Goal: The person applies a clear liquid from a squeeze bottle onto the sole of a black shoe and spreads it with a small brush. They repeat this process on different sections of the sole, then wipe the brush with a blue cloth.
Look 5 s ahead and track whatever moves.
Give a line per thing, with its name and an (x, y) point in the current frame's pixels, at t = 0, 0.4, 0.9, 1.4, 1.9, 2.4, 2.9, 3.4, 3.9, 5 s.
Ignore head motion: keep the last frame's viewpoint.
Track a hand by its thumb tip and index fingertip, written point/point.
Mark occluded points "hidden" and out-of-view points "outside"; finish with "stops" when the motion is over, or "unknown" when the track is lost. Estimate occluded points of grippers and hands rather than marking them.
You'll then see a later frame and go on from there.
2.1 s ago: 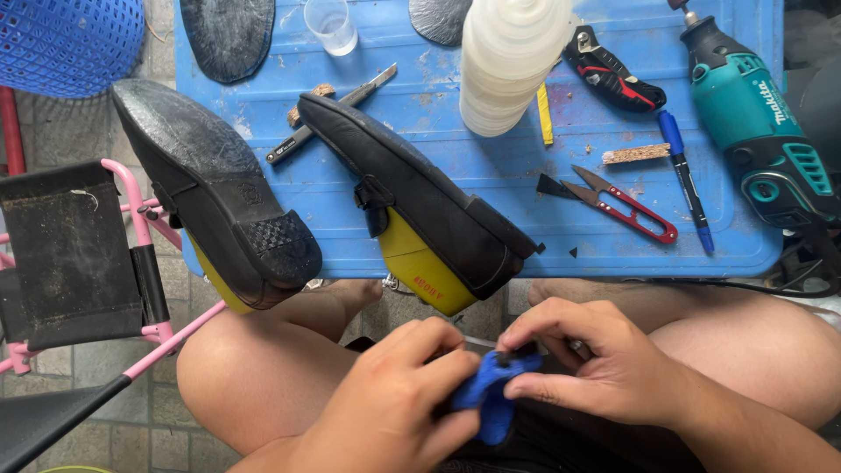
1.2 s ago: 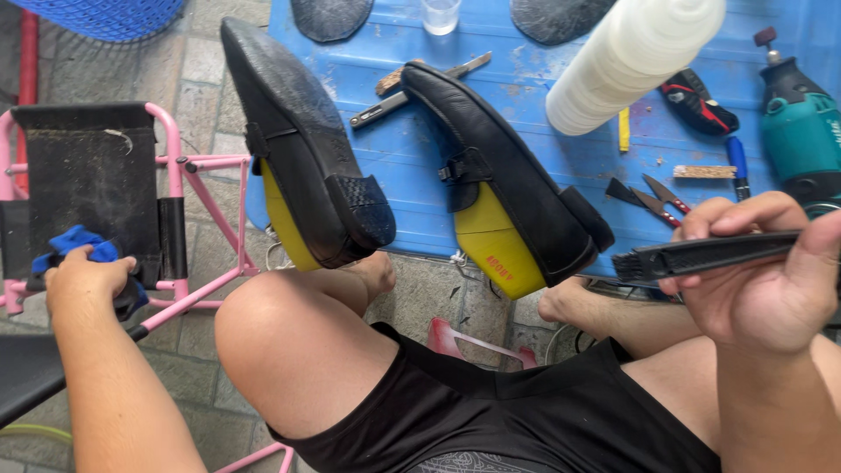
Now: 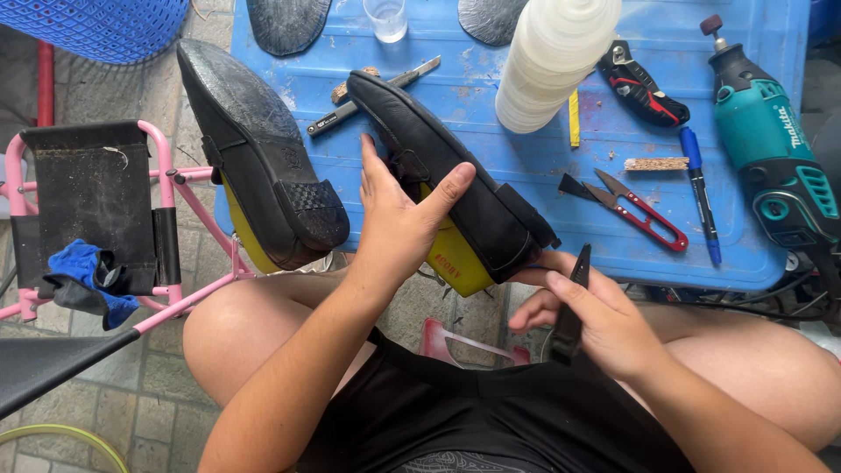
small black brush: (570, 306) (560, 316) (611, 301) (622, 361) (610, 358) (625, 354) (707, 272) (587, 262) (483, 288) (399, 201)
black loafer on yellow last: (449, 184) (451, 181) (393, 185) (399, 189) (401, 191) (402, 194) (398, 210) (61, 331) (46, 250) (211, 207)
black loafer on yellow last: (260, 158) (260, 158) (260, 158) (260, 158) (260, 158) (260, 158) (260, 158) (260, 158) (260, 158) (249, 171)
left hand: (465, 174)/(359, 139) (469, 171)/(426, 124) (417, 259)/(395, 165) (442, 262)/(416, 188) (443, 258)/(409, 185) (443, 261)/(407, 188) (431, 280)/(406, 193) outside/(17, 235) outside/(43, 218) (124, 201)/(213, 167)
right hand: (558, 273)/(522, 263) (548, 293)/(526, 236) (583, 296)/(568, 232) (572, 322)/(558, 293) (563, 320)/(542, 298) (580, 312)/(557, 286) (639, 234)/(651, 231) (548, 256)/(549, 256) (445, 290)/(450, 250) (333, 226)/(399, 156)

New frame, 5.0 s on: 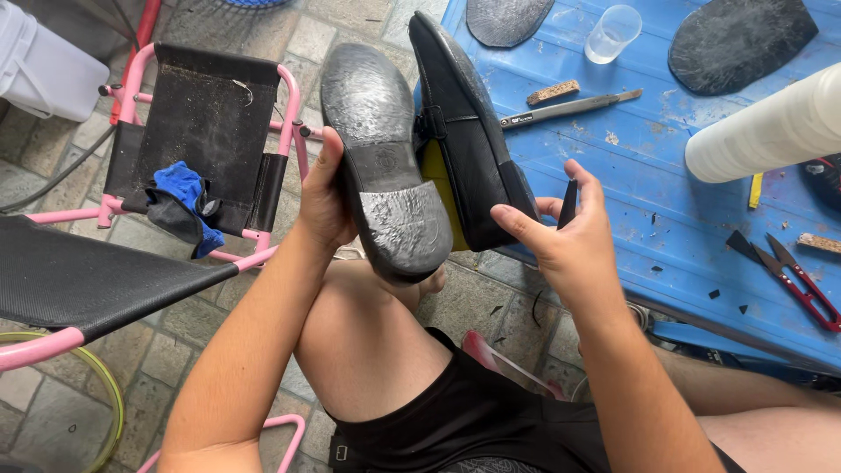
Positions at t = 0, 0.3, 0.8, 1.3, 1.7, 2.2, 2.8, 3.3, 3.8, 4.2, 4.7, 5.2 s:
small black brush: (568, 208) (606, 233) (626, 238) (741, 324) (807, 346) (814, 373) outside (766, 330) (763, 306) (771, 311) (743, 309) (726, 314)
black loafer on yellow last: (381, 160) (412, 181) (431, 179) (450, 173) (475, 156) (489, 149) stops
black loafer on yellow last: (469, 138) (517, 170) (546, 175) (657, 248) (733, 268) (756, 284) (779, 326) (711, 342) (720, 324) (730, 325) (703, 345) (683, 336)
left hand: (323, 130)/(393, 122) (365, 146)/(429, 145) (399, 156)/(407, 122) (462, 140)/(406, 107) (486, 111)/(432, 102) (580, 246)/(524, 176) (681, 326)/(647, 249) (634, 357)/(630, 280) (645, 369)/(626, 272) (639, 350)/(633, 275) (597, 363)/(618, 301) (579, 340)/(612, 304)
right hand: (502, 213)/(567, 165) (542, 243)/(580, 190) (558, 248)/(604, 188) (691, 325)/(695, 250) (761, 359)/(748, 261) (763, 385)/(765, 283) (679, 445)/(821, 370) (711, 325)/(711, 263) (708, 305)/(693, 250) (717, 305)/(703, 252) (689, 297)/(674, 267) (670, 323)/(656, 262)

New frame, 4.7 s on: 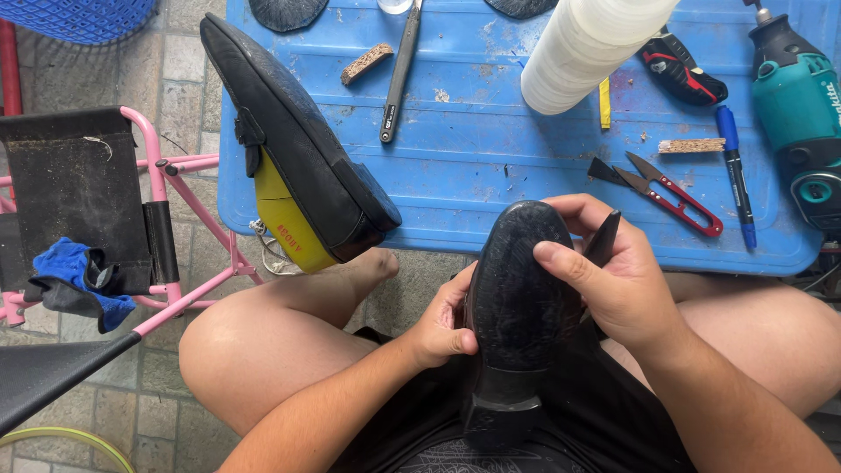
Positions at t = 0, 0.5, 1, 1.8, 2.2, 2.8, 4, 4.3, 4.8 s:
small black brush: (599, 247) (581, 258) (595, 155) (704, 186) (696, 198) (680, 197) (722, 220) (733, 234) hidden
black loafer on yellow last: (516, 319) (499, 318) (493, 318) (499, 301) (503, 298) (502, 299) (497, 296) stops
white squeeze bottle: (589, 47) (589, 47) (589, 47) (676, 103) (671, 114) (661, 111) (687, 140) (698, 155) (705, 195)
left hand: (468, 343)/(507, 259) (443, 326)/(499, 266) (424, 288)/(488, 263) (432, 271)/(496, 252) (436, 266)/(498, 259) (436, 266)/(496, 262) (433, 257)/(498, 271) (430, 254)/(498, 260) (425, 248)/(501, 248)
right hand: (543, 250)/(531, 217) (527, 284)/(511, 218) (678, 41)/(529, 71) (797, 139)/(674, 49) (718, 168)/(667, 92) (684, 159)/(700, 47) (748, 184)/(692, 120) (763, 204)/(716, 126) (758, 249)/(707, 157)

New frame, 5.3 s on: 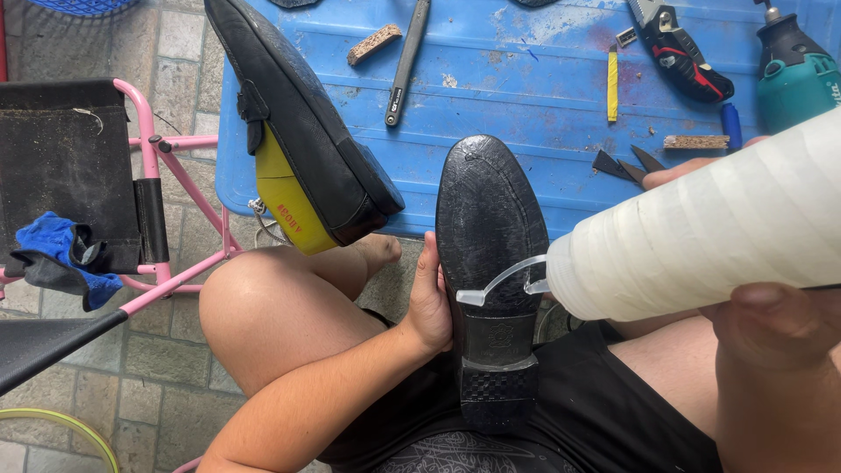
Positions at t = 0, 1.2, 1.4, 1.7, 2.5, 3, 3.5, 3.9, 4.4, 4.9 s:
small black brush: hidden hidden (747, 246) (746, 216) (673, 204) (758, 272) (682, 230) (638, 206) (597, 184) (571, 118)
white squeeze bottle: (703, 230) (648, 199) (647, 178) (637, 146) (643, 123) (643, 213) (646, 236) (660, 228) (591, 79) (593, 1)
left hand: (428, 233)/(503, 236) (441, 234)/(505, 254) (442, 235)/(498, 242) (440, 234)/(507, 248) (442, 231)/(511, 245) (444, 233)/(512, 258) (442, 229)/(510, 245) (443, 228)/(507, 234) (434, 229)/(502, 239) (419, 232)/(483, 242)
right hand: (743, 286)/(744, 163) (641, 273)/(674, 173) (641, 244)/(681, 136) (655, 202)/(683, 107) (685, 161)/(657, 89) (671, 270)/(684, 163) (670, 299)/(698, 191) (740, 273)/(700, 153) (677, 54)/(576, 63) (625, 18)/(523, 48)

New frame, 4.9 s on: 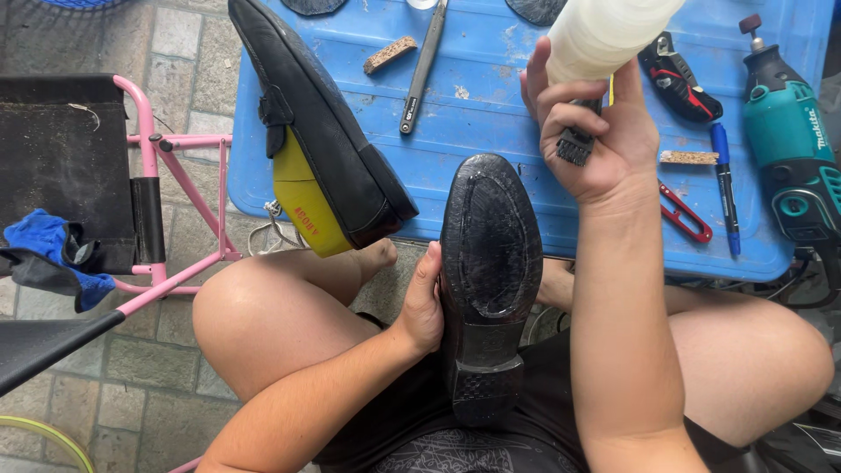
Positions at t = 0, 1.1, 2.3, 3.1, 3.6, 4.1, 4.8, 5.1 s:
small black brush: (578, 134) (675, 161) (680, 187) (666, 212) (688, 209) (650, 247) (634, 283) (646, 304)
black loafer on yellow last: (489, 286) (517, 311) (508, 305) (512, 293) (507, 289) (503, 282) (494, 276) (497, 276)
white squeeze bottle: (607, 29) (578, 65) stops
left hand: (431, 238)/(492, 249) (478, 276)/(519, 271) (461, 269)/(509, 267) (458, 252)/(522, 268) (450, 244)/(521, 251) (441, 243)/(512, 251) (433, 242)/(508, 247) (433, 243)/(509, 245)
right hand: (630, 44)/(536, 67) (632, 189)/(640, 176) (651, 194)/(662, 189) (651, 208)/(670, 226) (662, 213)/(679, 234) (639, 241)/(652, 262) (631, 278)/(638, 304) (635, 299)/(642, 317)

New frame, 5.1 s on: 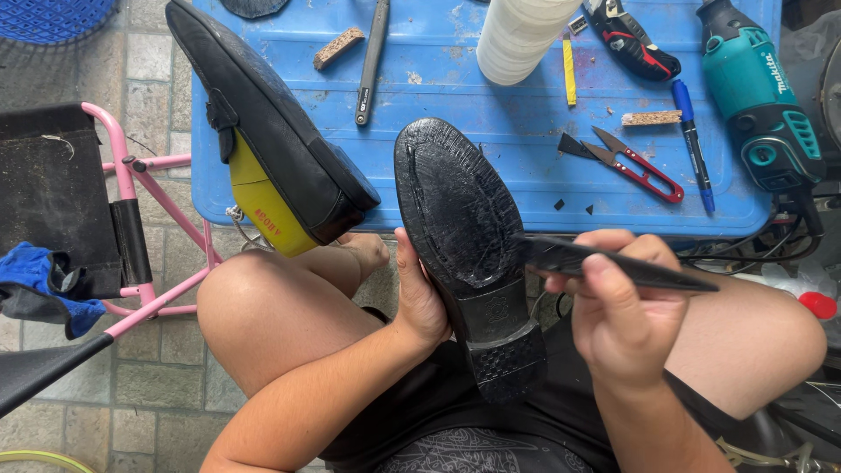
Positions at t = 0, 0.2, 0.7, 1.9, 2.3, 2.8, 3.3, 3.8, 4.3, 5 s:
small black brush: (611, 265) (625, 257) (603, 278) (721, 220) (565, 353) (547, 368) (574, 328) (652, 304) (675, 329) (642, 333)
black loafer on yellow last: (468, 256) (467, 257) (466, 255) (504, 282) (491, 311) (449, 333) (449, 290) (462, 271) (497, 251) (457, 194)
left hand: (400, 229)/(478, 224) (397, 227)/(480, 225) (397, 225)/(482, 223) (454, 232)/(501, 217) (462, 241)/(505, 250) (321, 300)/(419, 283) (371, 358)/(369, 246) (382, 286)/(388, 194) (423, 286)/(432, 208) (356, 177)/(471, 130)
right hand: (599, 263)/(608, 279) (607, 255)/(614, 279) (590, 274)/(603, 286) (731, 234)/(699, 245) (573, 366)/(518, 250) (564, 384)/(505, 249) (584, 316)/(559, 289) (677, 295)/(654, 307) (704, 323)/(674, 336) (662, 335)/(638, 334)

